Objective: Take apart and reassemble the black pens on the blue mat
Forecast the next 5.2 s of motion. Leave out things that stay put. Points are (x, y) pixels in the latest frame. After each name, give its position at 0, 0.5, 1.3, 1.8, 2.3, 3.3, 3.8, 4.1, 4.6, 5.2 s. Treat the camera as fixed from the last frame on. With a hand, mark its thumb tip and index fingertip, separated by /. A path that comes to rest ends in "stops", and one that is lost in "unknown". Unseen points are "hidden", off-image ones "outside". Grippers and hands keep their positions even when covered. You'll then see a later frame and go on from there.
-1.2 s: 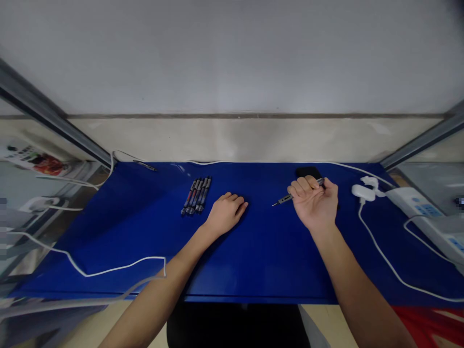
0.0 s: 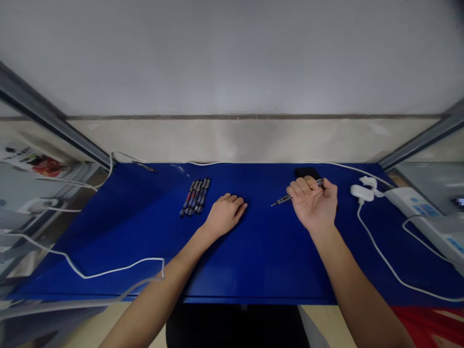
black pen: (297, 193) (296, 194) (297, 193) (292, 185) (240, 194) (255, 201) (246, 209) (245, 210) (236, 208) (237, 212)
bunch of black pens: (196, 197) (196, 197) (196, 197) (196, 197) (195, 195) (229, 200) (232, 199) stops
left hand: (246, 205)/(241, 210) (246, 205)/(241, 210) (246, 205)/(241, 210) (237, 194)/(233, 201) (216, 185)/(208, 179) (247, 205)/(253, 190) (240, 202)/(244, 186) (240, 200)/(241, 186) (218, 181)/(225, 179) (205, 177)/(227, 175)
right hand: (324, 178)/(319, 192) (324, 177)/(320, 192) (326, 175)/(320, 191) (297, 182)/(290, 186) (260, 205)/(242, 193) (265, 199)/(259, 197) (248, 213)/(248, 212) stops

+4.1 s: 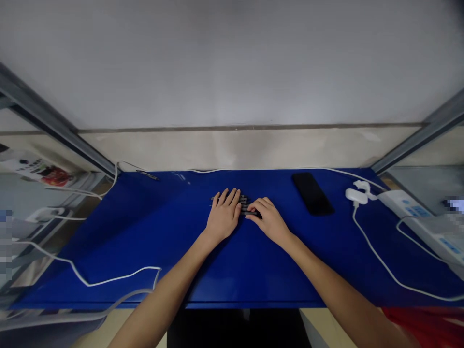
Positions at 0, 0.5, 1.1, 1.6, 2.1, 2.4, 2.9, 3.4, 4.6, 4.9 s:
bunch of black pens: (233, 204) (232, 204) (235, 203) (236, 203) (242, 202) (245, 202) (246, 206) (248, 199) stops
left hand: (240, 205)/(241, 191) (218, 188)/(225, 186) (206, 184)/(227, 182) (208, 184)/(230, 182) (208, 186)/(228, 180) (212, 185)/(231, 179) (217, 188)/(234, 185) (219, 180)/(235, 177) (221, 180)/(238, 181) (223, 180)/(240, 182)
right hand: (247, 215)/(249, 213) (245, 215)/(246, 215) (247, 217)/(248, 216) (247, 214)/(248, 209) (274, 186)/(259, 180) (273, 186)/(260, 183) (269, 188)/(258, 186) (284, 178)/(263, 184) (255, 210)/(251, 197) (255, 211)/(252, 199)

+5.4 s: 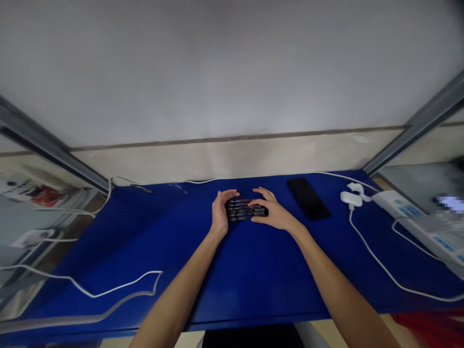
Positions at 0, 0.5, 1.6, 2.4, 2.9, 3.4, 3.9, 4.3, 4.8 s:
left hand: (219, 191)/(236, 192) (219, 192)/(236, 192) (256, 224)/(254, 221) (244, 211)/(247, 203) stops
right hand: (253, 220)/(249, 208) (253, 219)/(249, 208) (264, 201)/(260, 203) (258, 210)/(250, 203) (260, 210)/(249, 206) (262, 213)/(246, 208) (258, 212)/(252, 204) stops

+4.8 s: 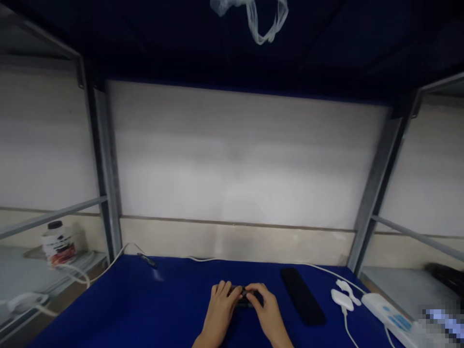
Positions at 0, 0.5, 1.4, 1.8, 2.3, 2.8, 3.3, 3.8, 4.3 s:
left hand: (236, 295)/(242, 291) (235, 295)/(242, 291) (238, 296)/(243, 294) (239, 296)/(243, 293) (240, 297)/(243, 294) (232, 286)/(233, 292) (233, 285)/(232, 291) (235, 286)/(234, 293) (233, 283)/(232, 294)
right hand: (248, 292)/(244, 292) (248, 294)/(245, 281) (248, 296)/(247, 279) (247, 295)/(245, 281) (250, 291)/(245, 280) (261, 281)/(258, 275) (262, 287)/(263, 289) (254, 286)/(253, 297) (253, 286)/(251, 294)

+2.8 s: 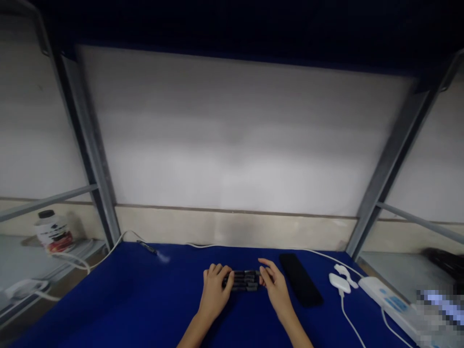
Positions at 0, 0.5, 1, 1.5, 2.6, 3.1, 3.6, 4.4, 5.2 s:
left hand: (232, 272)/(233, 277) (233, 271)/(232, 276) (235, 272)/(234, 277) (233, 268)/(232, 278) (233, 269)/(232, 279) (237, 277)/(237, 280) (232, 272)/(232, 276) (234, 274)/(235, 277) (242, 283)/(244, 280)
right hand: (261, 267)/(257, 260) (262, 272)/(262, 273) (254, 271)/(252, 282) (253, 272)/(251, 279) (252, 272)/(250, 278) (255, 270)/(249, 271) (271, 276)/(273, 276) (257, 271)/(254, 270) (249, 277)/(251, 291)

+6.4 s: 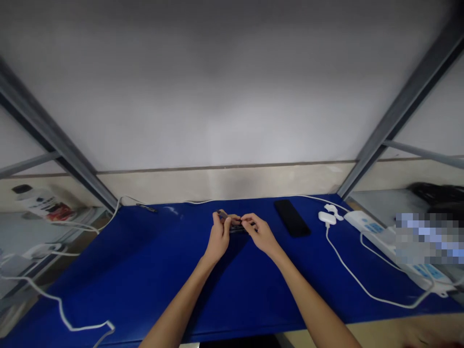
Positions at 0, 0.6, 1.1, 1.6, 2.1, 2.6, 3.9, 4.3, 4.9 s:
black pen: (236, 218) (253, 222) (260, 230) stops
left hand: (230, 218)/(231, 216) (245, 226)/(248, 239) (260, 242)/(254, 251) (248, 228)/(258, 244) (247, 227)/(256, 246) (246, 226)/(256, 246) (245, 227)/(255, 247) (245, 227)/(255, 247) (251, 233)/(255, 249)
right hand: (244, 222)/(241, 220) (267, 205)/(257, 213) (268, 210)/(270, 227) (276, 210)/(277, 225) (273, 211)/(275, 225) stops

